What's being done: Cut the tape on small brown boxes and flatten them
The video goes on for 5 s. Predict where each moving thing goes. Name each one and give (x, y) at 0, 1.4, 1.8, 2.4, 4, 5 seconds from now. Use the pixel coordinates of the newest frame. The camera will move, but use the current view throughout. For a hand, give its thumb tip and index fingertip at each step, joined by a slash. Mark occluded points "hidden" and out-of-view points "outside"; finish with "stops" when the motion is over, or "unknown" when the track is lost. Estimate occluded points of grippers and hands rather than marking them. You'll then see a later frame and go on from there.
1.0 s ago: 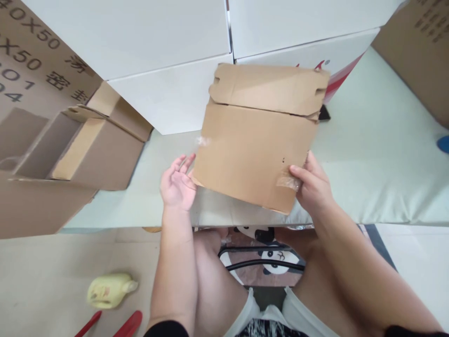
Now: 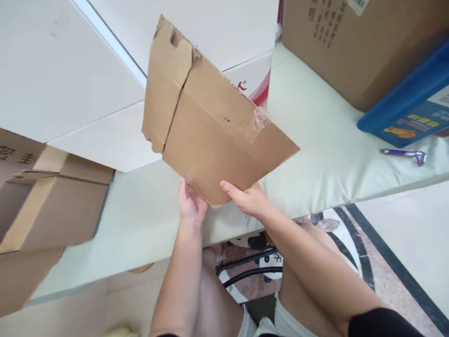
flattened brown cardboard box: (207, 122) (301, 60) (294, 47) (247, 89) stops
small open brown box with notched flaps: (44, 211) hidden hidden hidden (57, 217) (55, 217)
left hand: (183, 176)/(193, 170) (298, 115)/(288, 124) (296, 81)/(290, 88) (205, 176)/(200, 200) (87, 249)/(91, 262) (44, 282)/(62, 290)
right hand: (220, 180)/(218, 161) (281, 129)/(285, 111) (281, 128)/(282, 115) (252, 156)/(248, 148) (60, 246)/(53, 242) (68, 240)/(47, 246)

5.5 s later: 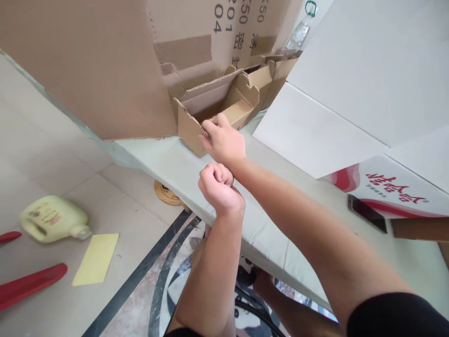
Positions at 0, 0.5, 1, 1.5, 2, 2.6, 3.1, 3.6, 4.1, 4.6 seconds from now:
small open brown box with notched flaps: (215, 110) (258, 146) (339, 224) (350, 223) (348, 222) (346, 221) (378, 253) (358, 261) (359, 262) (380, 274)
left hand: (213, 164)/(214, 185) (189, 163)/(203, 201) (343, 193)/(334, 200) (347, 205)/(348, 198) (354, 209)/(349, 200) (352, 216)/(338, 199) (384, 261)/(369, 244) (374, 271)/(388, 258) (373, 264)/(380, 256) (383, 259)/(375, 249)
right hand: (202, 134)/(202, 134) (280, 184)/(271, 181) (363, 297)/(353, 274) (360, 238)/(350, 225) (352, 245)/(347, 224) (352, 247)/(348, 225) (397, 257)/(397, 242) (372, 244)/(372, 223) (373, 246)/(377, 226) (432, 270)/(400, 261)

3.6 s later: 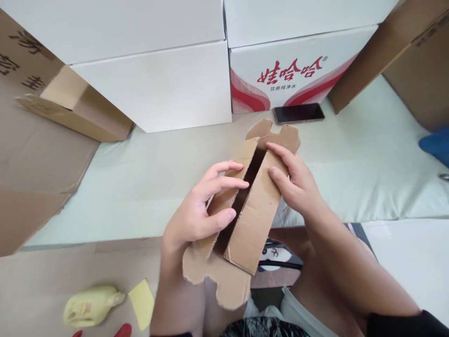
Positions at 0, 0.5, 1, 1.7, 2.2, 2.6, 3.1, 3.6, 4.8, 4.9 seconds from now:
small open brown box with notched flaps: (242, 206) (242, 206) (246, 213) (251, 217) (243, 214) (241, 218) (242, 214) (249, 212) (244, 214) (244, 214)
left hand: (238, 214)/(250, 189) (233, 210)/(246, 191) (224, 205)/(230, 193) (220, 253)/(235, 198) (213, 290)/(225, 193) outside/(211, 198) (199, 267)/(208, 194) (211, 262)/(211, 187) (217, 270)/(213, 188) (216, 263)/(212, 188)
right hand: (267, 169)/(263, 146) (268, 170)/(265, 147) (300, 166)/(291, 169) (303, 159)/(295, 168) (300, 161)/(291, 170) (298, 161)/(290, 169) (294, 161)/(290, 168) (318, 173)/(305, 176) (298, 174)/(290, 181) (298, 174)/(289, 180)

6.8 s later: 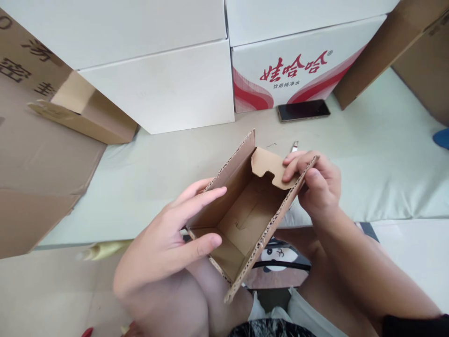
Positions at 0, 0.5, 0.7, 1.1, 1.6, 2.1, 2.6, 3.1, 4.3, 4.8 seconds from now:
small open brown box with notched flaps: (248, 212) (248, 211) (248, 210) (248, 204) (252, 181) stops
left hand: (223, 234)/(222, 191) (215, 223)/(225, 194) (211, 223)/(227, 203) (204, 216)/(218, 193) (186, 191)/(202, 182) (185, 188)/(202, 181) (188, 184)/(202, 179) (201, 189)/(201, 175) (202, 204)/(206, 173) (204, 203)/(209, 176)
right hand: (307, 168)/(290, 177) (308, 168)/(289, 177) (307, 168)/(289, 175) (311, 165)/(294, 170) (323, 156)/(308, 163) (308, 160)/(294, 159) (302, 160)/(294, 163) (300, 160)/(297, 167) (295, 159)/(298, 167) (293, 158)/(296, 163)

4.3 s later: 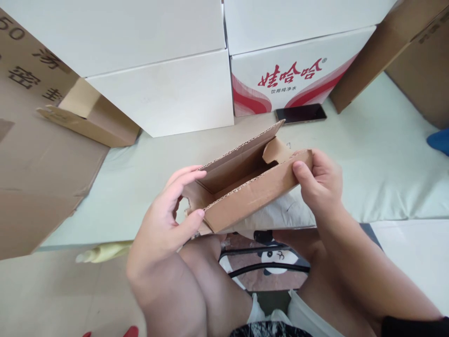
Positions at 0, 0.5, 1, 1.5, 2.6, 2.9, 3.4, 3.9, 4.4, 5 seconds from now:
left hand: (202, 204)/(206, 175) (204, 203)/(208, 177) (206, 202)/(211, 177) (208, 201)/(211, 178) (210, 200)/(212, 178) (211, 201)/(212, 178) (201, 195)/(207, 172) (203, 195)/(209, 170) (203, 195)/(209, 176) (197, 212)/(210, 189)
right hand: (291, 161)/(295, 168) (289, 160)/(292, 165) (292, 161)/(293, 167) (293, 161)/(294, 168) (293, 162)/(294, 168) (289, 163)/(291, 150) (285, 164)/(281, 165) stops

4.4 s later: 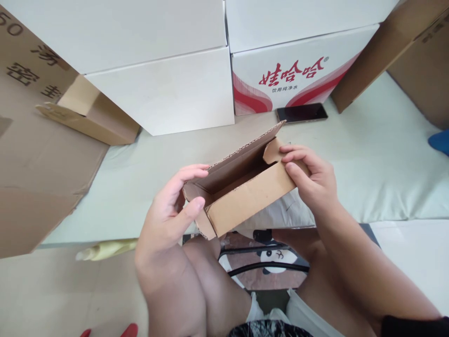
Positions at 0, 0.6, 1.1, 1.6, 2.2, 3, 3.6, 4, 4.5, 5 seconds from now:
left hand: (203, 194)/(208, 175) (196, 211)/(209, 188) (203, 210)/(210, 188) (206, 209)/(211, 189) (208, 209)/(211, 188) (206, 194)/(210, 187) stops

